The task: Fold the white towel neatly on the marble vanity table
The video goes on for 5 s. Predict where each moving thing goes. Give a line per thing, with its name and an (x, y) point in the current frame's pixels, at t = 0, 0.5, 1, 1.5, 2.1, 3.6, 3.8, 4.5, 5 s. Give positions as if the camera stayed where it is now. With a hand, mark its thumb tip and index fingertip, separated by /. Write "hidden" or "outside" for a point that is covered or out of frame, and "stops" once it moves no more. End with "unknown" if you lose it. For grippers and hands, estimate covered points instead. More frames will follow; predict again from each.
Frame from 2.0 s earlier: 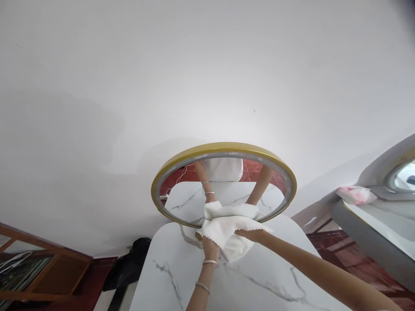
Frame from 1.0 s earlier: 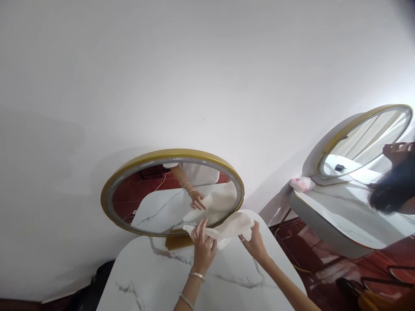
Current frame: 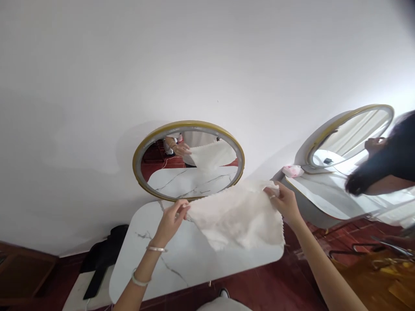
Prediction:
white towel: (237, 216) (241, 255) (243, 271) (245, 232) (241, 226) (238, 211) (240, 212) (242, 233) (241, 216)
left hand: (188, 209)/(189, 209) (181, 224)/(181, 225) (208, 219)/(205, 221) (216, 210)/(218, 205) (227, 199)/(220, 196) (231, 209)/(227, 199) (226, 210)/(221, 199) (233, 237)/(229, 222) (232, 211)/(229, 200)
right hand: (265, 189)/(266, 190) (302, 256)/(294, 255) (277, 229)/(278, 231) (258, 197)/(257, 198) (236, 199)/(236, 191) (231, 197)/(231, 190) (231, 198)/(230, 191) (246, 224)/(246, 214) (247, 203)/(245, 199)

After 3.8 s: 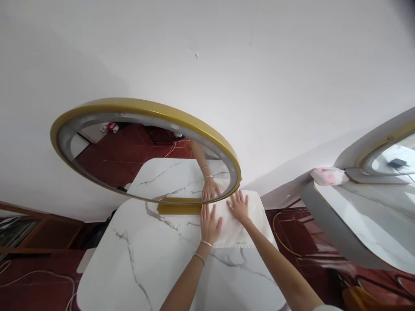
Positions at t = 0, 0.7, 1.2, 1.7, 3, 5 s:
white towel: (237, 221) (233, 251) (238, 227) (241, 263) (190, 261) (154, 244)
left hand: (219, 217)/(215, 203) (220, 254)/(218, 237) (226, 218)/(224, 205) (226, 250)/(227, 235) (190, 291)/(190, 263) (148, 256)/(153, 243)
right hand: (229, 202)/(231, 192) (242, 239)/(244, 226) (248, 213)/(248, 205) (250, 255)/(253, 240) (197, 237)/(198, 223) (161, 238)/(170, 227)

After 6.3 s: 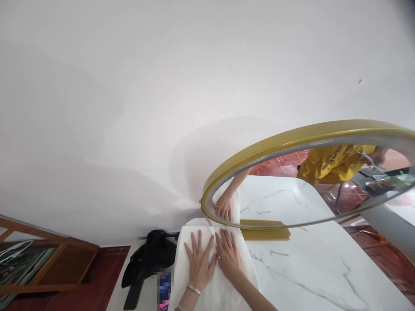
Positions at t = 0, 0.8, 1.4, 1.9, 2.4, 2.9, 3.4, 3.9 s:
white towel: (214, 270) (208, 265) (209, 275) (204, 278) (225, 293) (251, 286) (293, 302) (397, 278)
left hand: (211, 251)/(212, 236) (201, 232)/(198, 221) (199, 259)/(197, 243) (187, 270)/(184, 253) (214, 308)/(210, 294) (219, 258)/(217, 247) outside (384, 194)/outside
right hand: (220, 248)/(215, 233) (211, 238)/(210, 225) (213, 286)/(212, 260) outside/(195, 287) outside outside/(242, 291) unknown

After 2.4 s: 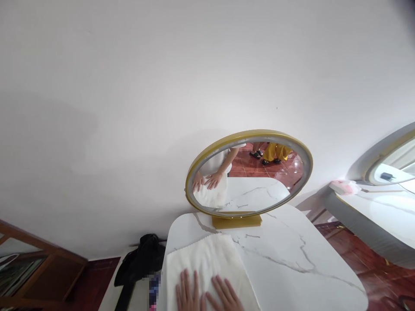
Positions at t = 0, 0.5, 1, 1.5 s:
white towel: (209, 275) (231, 268) (256, 264) (266, 199)
left hand: (199, 290)/(195, 274) (205, 247)/(203, 239) (253, 288)/(263, 291) (244, 157)/(256, 146)
right hand: outside/(206, 295) (226, 296)/(224, 273) unknown

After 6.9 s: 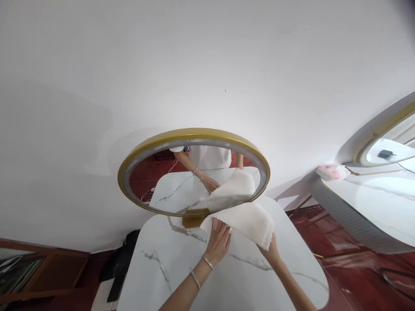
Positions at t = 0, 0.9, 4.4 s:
white towel: (241, 221) (244, 245) outside
left hand: (229, 233)/(232, 232) (209, 248)/(209, 248) outside/(236, 310)
right hand: (255, 233)/(256, 223) (278, 242)/(275, 240) (370, 295)/(381, 290)

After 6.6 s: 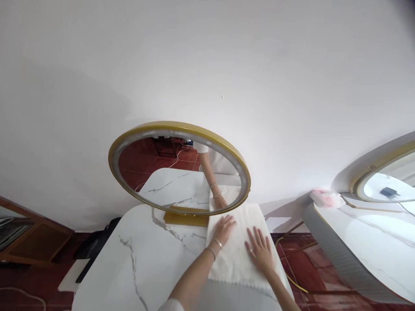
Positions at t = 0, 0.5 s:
white towel: (240, 245) (236, 270)
left hand: (233, 228)/(238, 224) (224, 286)/(226, 263)
right hand: (247, 244)/(248, 231) (239, 275)/(243, 254)

